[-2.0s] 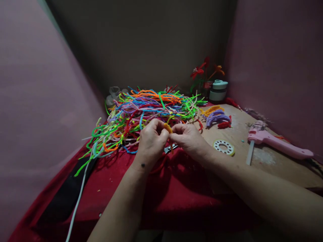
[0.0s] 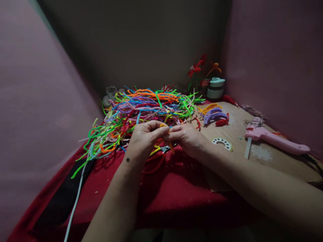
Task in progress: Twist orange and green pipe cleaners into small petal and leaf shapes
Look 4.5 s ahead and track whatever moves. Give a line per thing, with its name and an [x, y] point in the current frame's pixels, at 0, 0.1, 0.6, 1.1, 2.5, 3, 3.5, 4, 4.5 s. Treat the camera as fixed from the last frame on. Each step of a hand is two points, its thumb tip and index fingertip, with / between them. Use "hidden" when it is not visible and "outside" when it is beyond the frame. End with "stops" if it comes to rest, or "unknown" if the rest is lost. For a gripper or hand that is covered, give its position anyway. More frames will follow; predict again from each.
orange pipe cleaner petal: [166, 128] [165, 128] [168, 131] [171, 124] [174, 119] [173, 120] [172, 121] [170, 121] [169, 123]
left hand: [171, 129]/[169, 131] [171, 129]/[168, 132] [167, 126]/[169, 130] [169, 129]/[167, 133] [175, 131]/[173, 134] [175, 130]/[173, 137] [175, 127]/[170, 123] [172, 128]/[170, 126] [173, 128]/[170, 128]
right hand: [162, 138]/[165, 141] [162, 139]/[164, 142] [165, 139]/[166, 142] [167, 126]/[171, 131] [171, 121]/[174, 125] [170, 123]/[172, 126] [169, 122]/[173, 128] [170, 124]/[173, 128] [171, 120]/[169, 123]

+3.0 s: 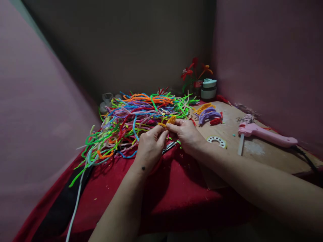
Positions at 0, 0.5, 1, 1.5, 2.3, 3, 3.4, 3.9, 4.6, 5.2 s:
left hand: [170, 132]/[169, 139] [170, 129]/[165, 125] [166, 130]/[165, 128] [168, 130]/[165, 130] [166, 130]/[165, 133] [167, 132]/[166, 131] [166, 131]/[165, 132] [165, 131]/[166, 132] [163, 131]/[166, 135] [168, 133]/[168, 136]

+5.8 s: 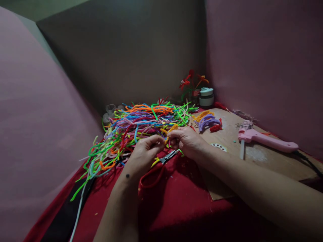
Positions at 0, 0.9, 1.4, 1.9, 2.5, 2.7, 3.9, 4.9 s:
orange pipe cleaner petal: [169, 131] [173, 126] [176, 125] stops
scissors with red and yellow handles: [162, 161] [161, 165] [156, 149] stops
left hand: [166, 146]/[168, 147] [150, 168]/[151, 169] [147, 161]/[150, 150] [147, 159]/[149, 147] [147, 159]/[149, 147] [147, 159]/[149, 148] [147, 161]/[149, 149] [147, 162]/[149, 151]
right hand: [168, 136]/[173, 136] [172, 129]/[174, 129] [173, 128]/[177, 128] [174, 129]/[175, 129] [173, 131]/[176, 130] stops

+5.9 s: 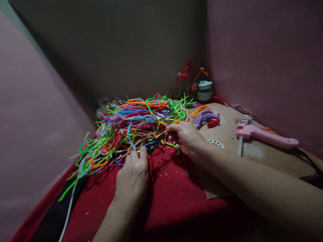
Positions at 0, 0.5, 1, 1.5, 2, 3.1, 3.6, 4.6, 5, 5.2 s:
orange pipe cleaner petal: [170, 124] [169, 125] [169, 126] [170, 125] [170, 126] [162, 129] [162, 131] [161, 130] [158, 132] [158, 133]
scissors with red and yellow handles: [150, 149] [152, 153] [150, 151] [152, 152] [152, 151] [154, 164] stops
left hand: [142, 161]/[144, 150] [144, 163]/[147, 151] [139, 161]/[143, 150] [144, 162]/[147, 152] [141, 161]/[144, 151] [148, 146]/[146, 142] [160, 142]/[160, 147] [161, 139]/[162, 138] [159, 139]/[159, 141] [160, 140]/[162, 141]
right hand: [168, 130]/[170, 131] [165, 131]/[169, 130] [166, 132]/[169, 131] [166, 132]/[170, 130] [166, 133]/[170, 131] [159, 135]/[161, 133] [157, 135]/[160, 135] [160, 132]/[162, 135] [156, 135]/[157, 137] [156, 136]/[160, 139]

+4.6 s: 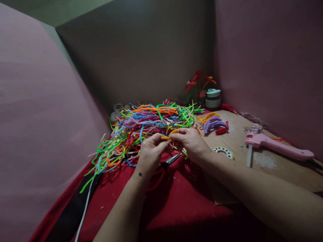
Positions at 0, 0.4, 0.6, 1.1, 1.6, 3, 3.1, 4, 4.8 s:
left hand: [171, 143]/[171, 142] [168, 143]/[169, 144] [170, 143]/[171, 144] [169, 146]/[172, 150] [167, 146]/[168, 150] [164, 146]/[169, 152] [167, 147]/[169, 153] [169, 147]/[171, 144] [171, 144]/[170, 151]
right hand: [170, 136]/[172, 139] [166, 138]/[167, 140] [166, 140]/[170, 142] [169, 141]/[172, 143] [167, 142]/[166, 144] [164, 146]/[164, 149] [165, 144]/[166, 147] [167, 136]/[170, 140] [165, 139]/[167, 143]

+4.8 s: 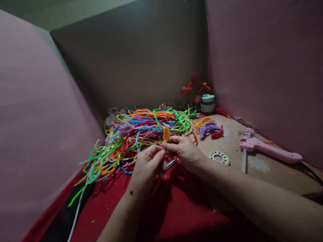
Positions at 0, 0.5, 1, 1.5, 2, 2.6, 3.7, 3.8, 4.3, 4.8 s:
orange pipe cleaner petal: [166, 137] [158, 142] [153, 143] [156, 144] [151, 141] [168, 139] [184, 110] [195, 110] [200, 117] [202, 121]
left hand: [169, 150]/[168, 157] [159, 147]/[160, 149] [161, 147]/[160, 152] [160, 147]/[158, 154] [157, 145]/[157, 151] [168, 153]/[164, 160] [181, 123]/[178, 129] [190, 122]/[188, 126] [199, 122]/[197, 124] [201, 128]/[198, 127]
right hand: [162, 145]/[165, 149] [157, 154]/[164, 162] [159, 157]/[166, 161] [160, 156]/[168, 160] [161, 162]/[162, 162] [163, 141]/[166, 144] [157, 189]/[159, 192] [157, 194]/[157, 195] [160, 201]/[155, 200] [160, 198]/[156, 197]

